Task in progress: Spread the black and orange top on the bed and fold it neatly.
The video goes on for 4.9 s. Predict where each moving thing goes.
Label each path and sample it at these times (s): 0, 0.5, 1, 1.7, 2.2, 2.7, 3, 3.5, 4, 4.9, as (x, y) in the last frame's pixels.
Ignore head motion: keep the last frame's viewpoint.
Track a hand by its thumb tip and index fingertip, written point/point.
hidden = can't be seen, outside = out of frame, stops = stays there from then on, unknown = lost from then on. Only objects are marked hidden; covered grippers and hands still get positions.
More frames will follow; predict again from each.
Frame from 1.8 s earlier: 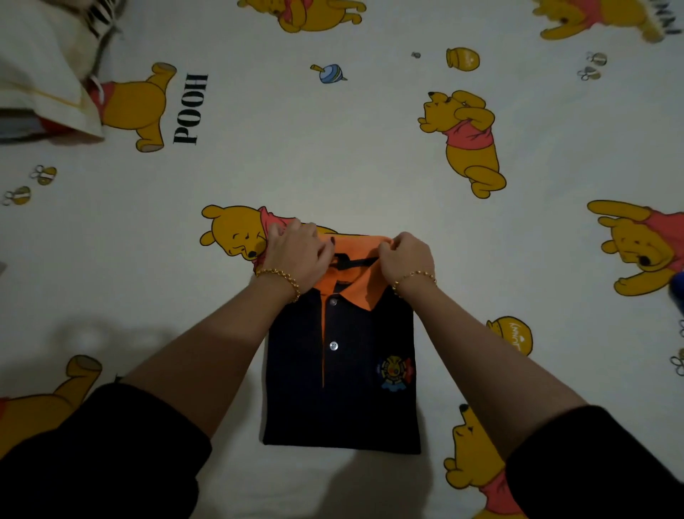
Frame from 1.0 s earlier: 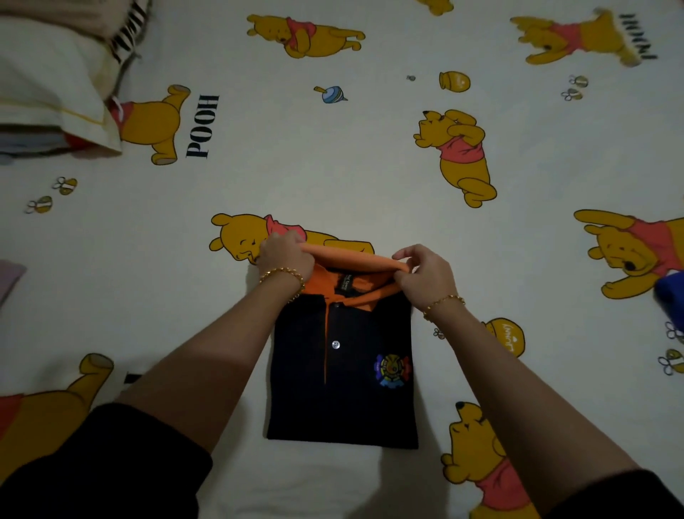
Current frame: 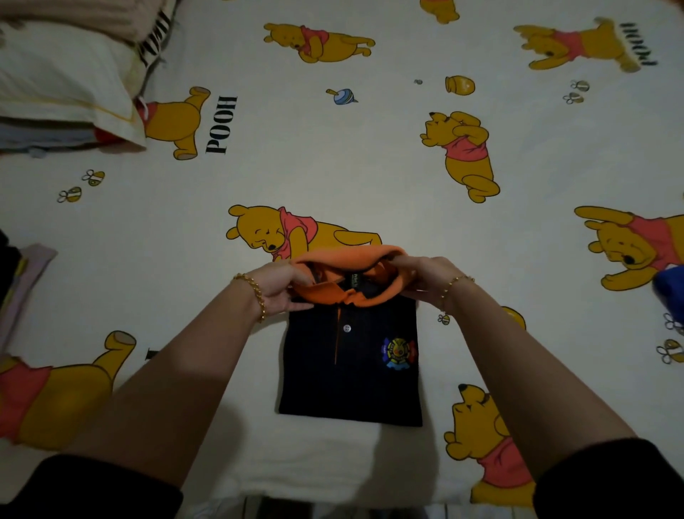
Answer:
left hand: (313, 289)/(317, 268) (296, 275)/(304, 265) (323, 282)/(321, 275) (325, 257)/(322, 273) (331, 276)/(331, 260) (316, 280)/(317, 265) (308, 242)/(294, 248) (311, 224)/(301, 229) (295, 313)/(300, 338) (283, 403)/(276, 400)
right hand: (389, 262)/(394, 268) (407, 238)/(412, 255) (389, 258)/(383, 266) (381, 261)/(377, 266) (388, 265)/(381, 266) (387, 267)/(382, 269) (399, 238)/(417, 247) (398, 233)/(401, 232) (410, 314)/(410, 329) (418, 401)/(426, 416)

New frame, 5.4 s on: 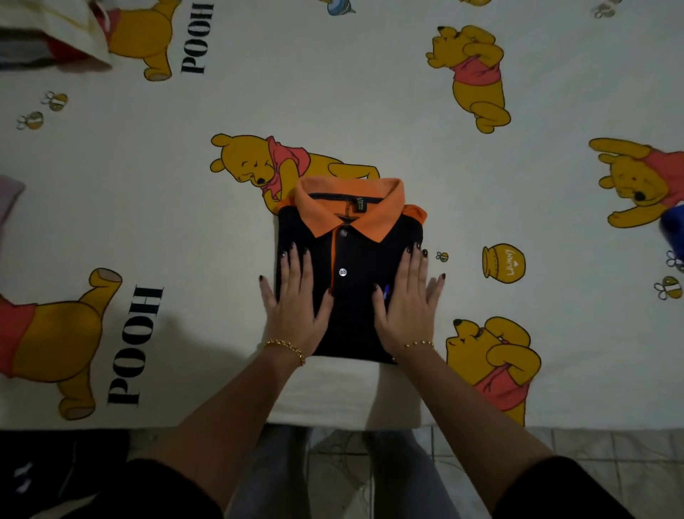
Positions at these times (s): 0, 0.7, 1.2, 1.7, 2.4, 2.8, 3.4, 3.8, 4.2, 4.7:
black polo shirt with orange collar: (348, 276) (344, 283) (143, 357) outside outside outside outside outside outside outside
left hand: (325, 290)/(304, 252) (301, 250)/(294, 248) (42, 273)/(67, 244) outside outside outside outside outside outside outside
right hand: (379, 283)/(410, 249) (378, 253)/(392, 255) (228, 325)/(251, 300) outside outside outside outside outside outside outside

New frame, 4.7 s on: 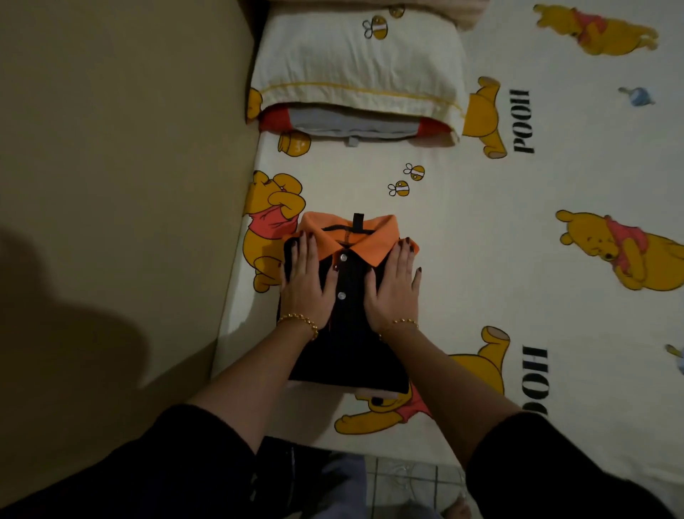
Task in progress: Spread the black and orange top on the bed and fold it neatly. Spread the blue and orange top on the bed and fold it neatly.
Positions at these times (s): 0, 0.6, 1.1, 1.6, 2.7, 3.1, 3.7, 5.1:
left hand: (335, 262)/(310, 233) (322, 283)/(296, 257) (574, 345)/(550, 295) outside outside outside outside unknown
right hand: (372, 268)/(400, 241) (384, 290)/(408, 269) outside unknown

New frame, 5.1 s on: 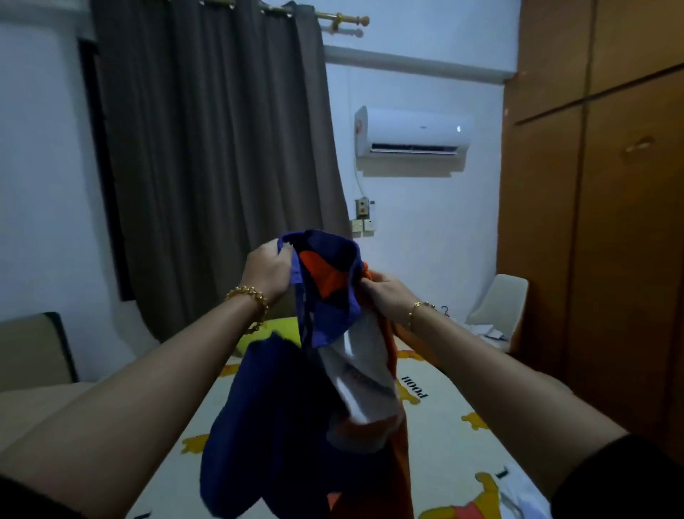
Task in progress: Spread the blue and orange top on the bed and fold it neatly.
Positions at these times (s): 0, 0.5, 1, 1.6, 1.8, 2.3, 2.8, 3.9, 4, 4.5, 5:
blue and orange long-sleeved top: (312, 385) (323, 392) (307, 382) (229, 391) (204, 377) (245, 386) (237, 387) (209, 413) (209, 412) (248, 412) (267, 419)
left hand: (288, 240)/(292, 263) (261, 219)/(273, 240) (234, 206)/(249, 218) (163, 262)/(173, 210) (130, 227)/(130, 217) (154, 281)/(152, 271) (149, 253)/(143, 276) (178, 287)/(182, 290) (172, 285)/(182, 288) (157, 327)/(147, 335) (175, 327)/(187, 322)
right hand: (358, 281)/(350, 291) (325, 250)/(312, 268) (325, 239)/(327, 243) (249, 268)/(246, 250) (256, 238)/(259, 249) (266, 265)/(278, 264) (271, 257)/(268, 267) (194, 361)/(215, 333) (214, 345)/(223, 338) (213, 300)/(213, 316) (199, 314)/(206, 312)

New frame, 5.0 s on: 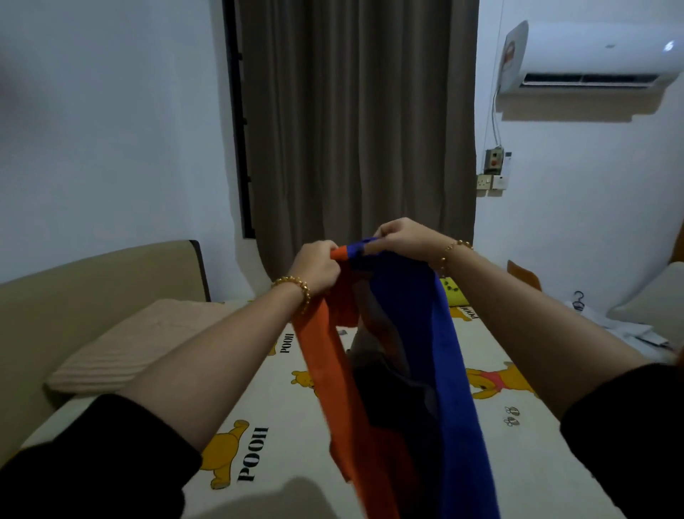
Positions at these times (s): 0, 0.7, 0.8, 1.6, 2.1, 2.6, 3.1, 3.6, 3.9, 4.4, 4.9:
blue and orange long-sleeved top: (401, 380) (341, 368) (348, 369) (390, 363) (405, 381) (462, 435) (483, 464) (412, 394) (385, 226) (378, 308) (379, 387)
left hand: (332, 261)/(344, 259) (284, 237)/(302, 240) (281, 256)/(300, 256) (336, 264)/(328, 269) (316, 286)/(327, 281) (382, 389)/(379, 340) (385, 401)/(375, 399) (352, 360)/(350, 348) (347, 191)/(347, 191) (335, 318)/(339, 314) (325, 421)/(332, 406)
right hand: (363, 250)/(368, 250) (443, 296)/(425, 287) (451, 281)/(429, 271) (473, 247)/(460, 252) (466, 319)/(471, 292) (548, 352)/(543, 355) (531, 413)/(538, 404) (463, 354)/(466, 351) (436, 205)/(431, 199) (419, 335)/(410, 321) (453, 449)/(449, 427)

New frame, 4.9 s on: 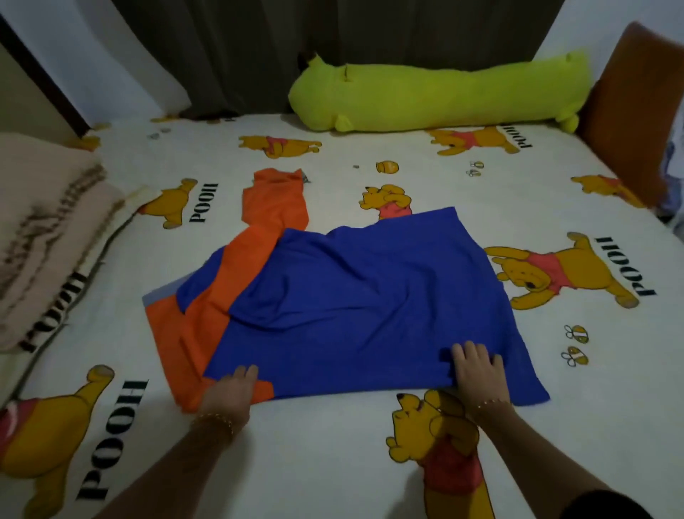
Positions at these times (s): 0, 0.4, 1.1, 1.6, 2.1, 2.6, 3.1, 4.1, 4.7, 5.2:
blue and orange long-sleeved top: (347, 305) (320, 337) (314, 469) outside (338, 514) outside outside outside outside outside
left hand: (242, 376)/(258, 344) (281, 207)/(280, 192) outside outside outside unknown
right hand: (466, 411)/(465, 373) (509, 450)/(495, 425) outside outside outside outside unknown

